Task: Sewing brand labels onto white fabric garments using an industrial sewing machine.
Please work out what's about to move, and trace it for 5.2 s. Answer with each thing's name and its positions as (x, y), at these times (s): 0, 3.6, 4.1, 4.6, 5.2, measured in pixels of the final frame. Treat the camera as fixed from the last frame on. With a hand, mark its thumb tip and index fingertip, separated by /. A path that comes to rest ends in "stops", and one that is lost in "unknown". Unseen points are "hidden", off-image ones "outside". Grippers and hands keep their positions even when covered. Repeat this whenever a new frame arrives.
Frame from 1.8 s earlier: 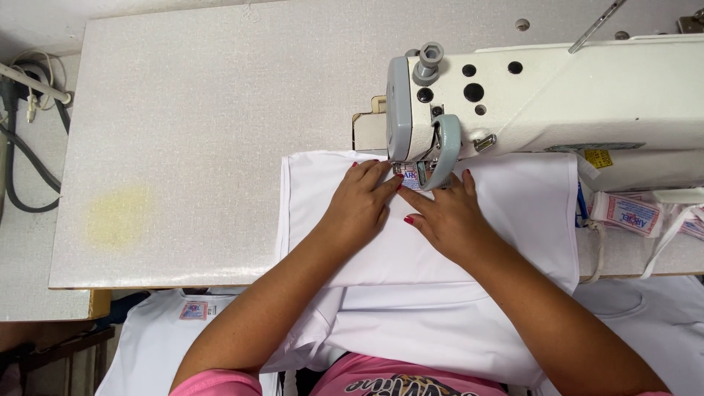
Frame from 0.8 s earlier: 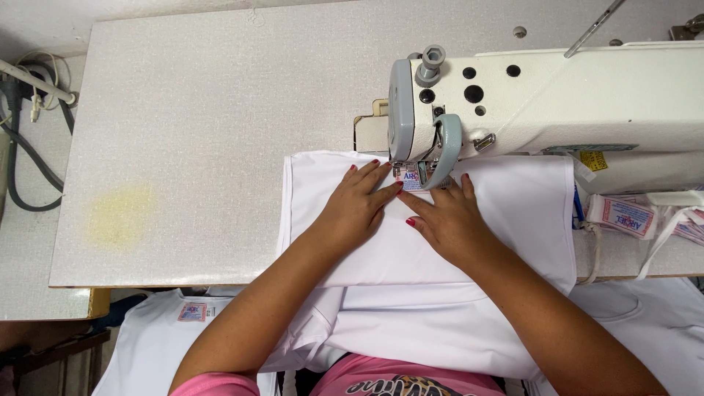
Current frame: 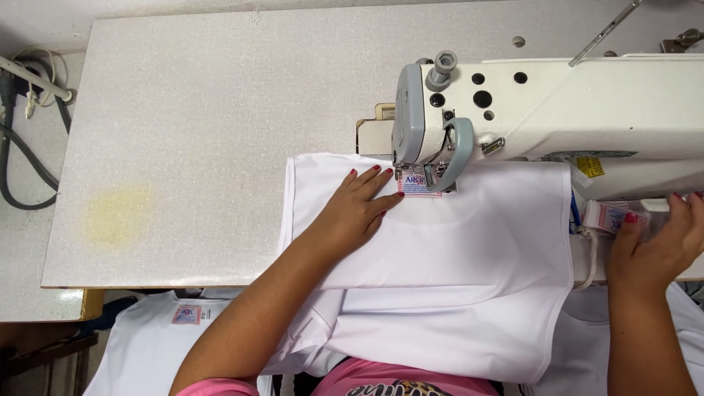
white fabric garment: (427, 262) (430, 262) (412, 287) stops
left hand: (381, 209)/(401, 196) (378, 224)/(404, 199) (364, 262)/(386, 234) (395, 212)/(425, 198) (407, 209)/(421, 204)

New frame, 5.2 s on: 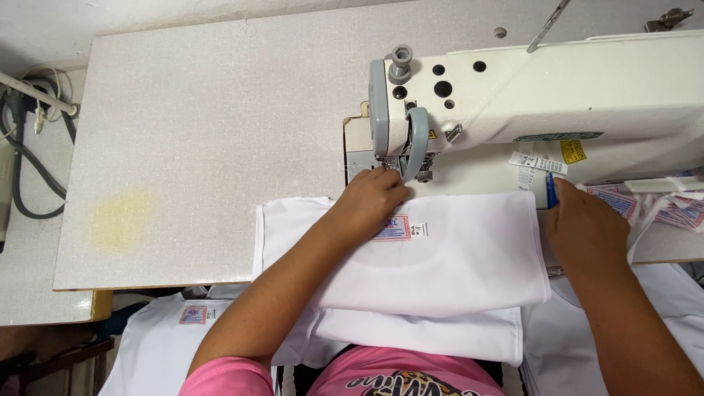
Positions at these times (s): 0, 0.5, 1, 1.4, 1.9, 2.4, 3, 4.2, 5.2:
blue thread snips: (551, 190) (536, 195) (536, 195) (536, 195) (536, 195) (529, 189) (538, 205) (403, 218) (439, 212)
left hand: (394, 201)/(407, 195) (396, 197)/(402, 195) (395, 192)/(396, 194) (389, 196)/(403, 190) (388, 195)/(389, 200) (387, 199)/(405, 191) (384, 196)/(390, 195) (365, 193)/(372, 194) (367, 188)/(366, 194)

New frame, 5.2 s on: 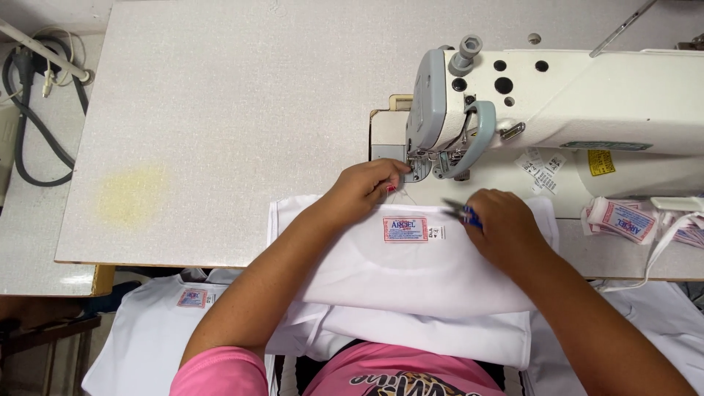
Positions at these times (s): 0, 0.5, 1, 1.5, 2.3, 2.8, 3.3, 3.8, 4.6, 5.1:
white fabric garment: (409, 280) (404, 284) (403, 285) (403, 285) (405, 286) (406, 287) (408, 287) (408, 287) (393, 293) outside
blue thread snips: (463, 212) (433, 307) (451, 249) (447, 253) (419, 225) (423, 220) (498, 222) (567, 202) stops
left hand: (397, 181)/(396, 187) (408, 228)/(413, 225) (412, 207)/(412, 206) (414, 221)/(416, 222) (410, 199)/(410, 203) (410, 195)/(408, 201) (365, 177)/(363, 147) (305, 247)/(262, 230) (175, 316)/(173, 304) unknown
right hand: (466, 229)/(470, 217) (458, 301)/(444, 297) (450, 251)/(462, 272) (453, 253)/(456, 273) (427, 222)/(438, 248) (431, 222)/(441, 248) (489, 238)/(506, 245) (531, 266)/(535, 209) (577, 249)/(576, 223) outside

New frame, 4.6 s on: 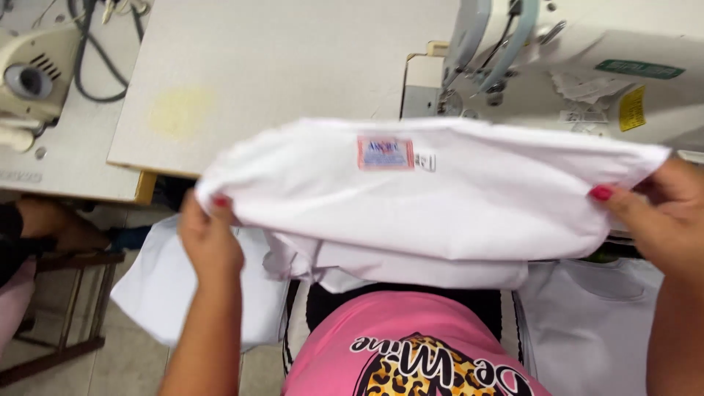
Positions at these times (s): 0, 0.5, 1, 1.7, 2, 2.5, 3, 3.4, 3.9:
white fabric garment: (418, 204) outside (80, 341) (220, 280) (211, 258) stops
white fabric garment: (594, 330) (594, 330) (594, 330) (594, 330) (670, 351) (693, 361) (679, 369) (678, 374) (656, 313)
right hand: (599, 186)/(601, 163) outside (202, 341)/(201, 335) (529, 292)/(538, 284) (512, 300)/(531, 287) (596, 302)/(585, 304) (520, 297)/(538, 292) (588, 292)/(590, 295) (528, 265)/(485, 249)

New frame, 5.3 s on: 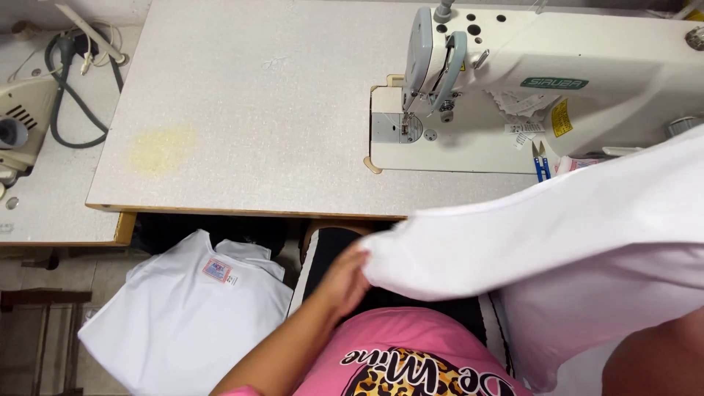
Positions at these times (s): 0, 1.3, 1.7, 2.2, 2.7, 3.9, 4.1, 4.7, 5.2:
white fabric garment: (561, 247) (385, 225) (387, 218) (384, 209) (390, 198) (398, 202) (397, 207) (395, 205) (398, 192)
left hand: (372, 255)/(379, 238) (376, 231)/(375, 192) (377, 221)/(383, 208) (360, 184)/(355, 154) (370, 158)/(356, 131) (374, 116)/(376, 114) (369, 92)/(369, 91) (384, 158)/(370, 135) (353, 175)/(332, 137)
right hand: (590, 351)/(632, 325) (435, 154)/(439, 138) (436, 152)/(438, 157) (408, 183)/(412, 159) (410, 169)/(420, 134) (406, 143)/(394, 127) (415, 144)/(410, 133) (411, 180)/(420, 149) (452, 181)/(457, 157)

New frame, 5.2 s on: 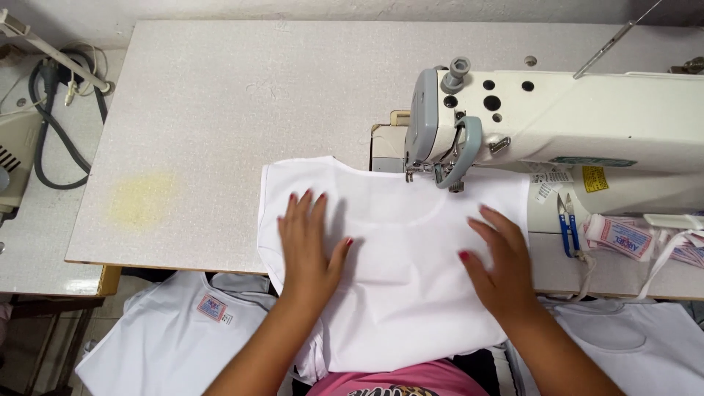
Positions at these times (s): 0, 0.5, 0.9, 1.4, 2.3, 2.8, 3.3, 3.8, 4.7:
white fabric garment: (398, 266) (398, 254) (375, 274) (378, 271) (378, 271) (387, 272) stops
pink and blue brand label: hidden hidden hidden (622, 233) (656, 257) (464, 256) (411, 266) (405, 289) (404, 279)
left hand: (347, 238)/(324, 196) (327, 347)/(315, 326) (214, 348)/(230, 349) (278, 302)/(258, 278) (390, 336)/(398, 326) (402, 286)/(388, 243) (408, 270)/(399, 258) (394, 280)/(389, 283) (404, 276)/(406, 273)
right hand: (464, 248)/(471, 217) (463, 327)/(468, 308) (499, 346)/(492, 332) (591, 303)/(586, 293) (667, 262)/(663, 251) (483, 265)/(473, 262) (456, 267)/(451, 248) (418, 287)/(441, 286) (416, 277)/(412, 276)

